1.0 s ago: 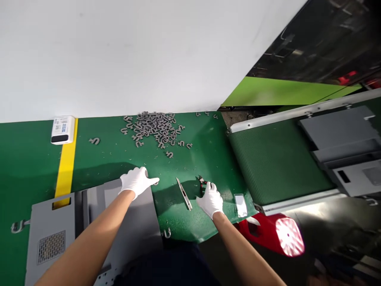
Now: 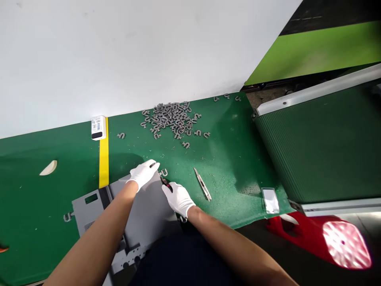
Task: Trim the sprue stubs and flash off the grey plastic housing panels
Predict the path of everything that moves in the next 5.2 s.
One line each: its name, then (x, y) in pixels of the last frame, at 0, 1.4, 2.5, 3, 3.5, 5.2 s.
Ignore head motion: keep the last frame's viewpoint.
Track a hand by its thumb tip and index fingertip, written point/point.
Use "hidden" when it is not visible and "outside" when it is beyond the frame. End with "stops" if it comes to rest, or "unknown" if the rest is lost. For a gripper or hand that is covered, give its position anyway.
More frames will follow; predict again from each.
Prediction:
red and black side cutters: (167, 184) (168, 187) (167, 185) (167, 183) (167, 181) (184, 192)
right hand: (164, 186)/(166, 190) (164, 186)/(164, 188) (162, 184)/(168, 191) (164, 182)/(169, 189) (163, 180)/(168, 187) (177, 188)/(177, 197)

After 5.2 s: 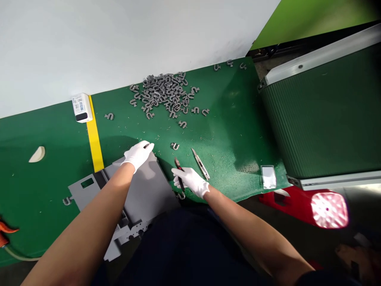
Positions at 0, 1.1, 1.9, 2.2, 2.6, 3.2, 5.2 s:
grey plastic housing panel: (124, 205) hidden (128, 199) (128, 199) (129, 199) (127, 200) hidden
red and black side cutters: (180, 173) (191, 205) (186, 207) (187, 207) (186, 206) (186, 205) (201, 190)
right hand: (173, 169)/(173, 178) (188, 212)/(194, 208) (182, 209)/(188, 212) (183, 209)/(189, 213) (182, 207)/(188, 211) (182, 205)/(189, 211) (202, 186)/(197, 198)

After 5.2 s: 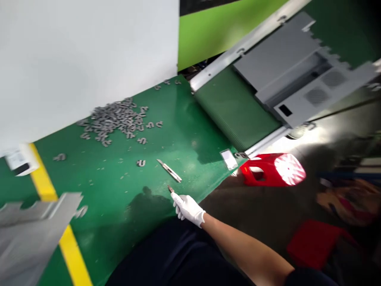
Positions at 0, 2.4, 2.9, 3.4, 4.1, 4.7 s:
red and black side cutters: (175, 196) (171, 201) (172, 199) (131, 182) stops
right hand: (173, 193)/(174, 207) (165, 206)/(174, 206) (166, 199)/(174, 205) (122, 184)/(136, 189) (117, 183)/(131, 186) (117, 182)/(131, 185)

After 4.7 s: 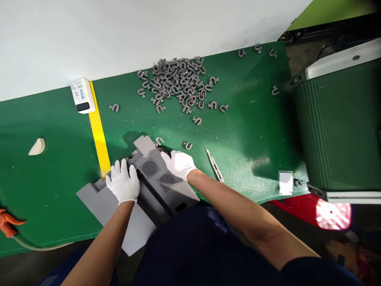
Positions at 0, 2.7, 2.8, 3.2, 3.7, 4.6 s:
grey plastic housing panel: hidden (124, 265) (129, 265) outside outside outside
red and black side cutters: (167, 151) (240, 161) stops
silver utility knife: (215, 166) (235, 202) (235, 224) hidden (58, 186) (23, 206)
right hand: (163, 153)/(171, 159) (232, 184)/(210, 188) (222, 201)/(207, 200) unknown

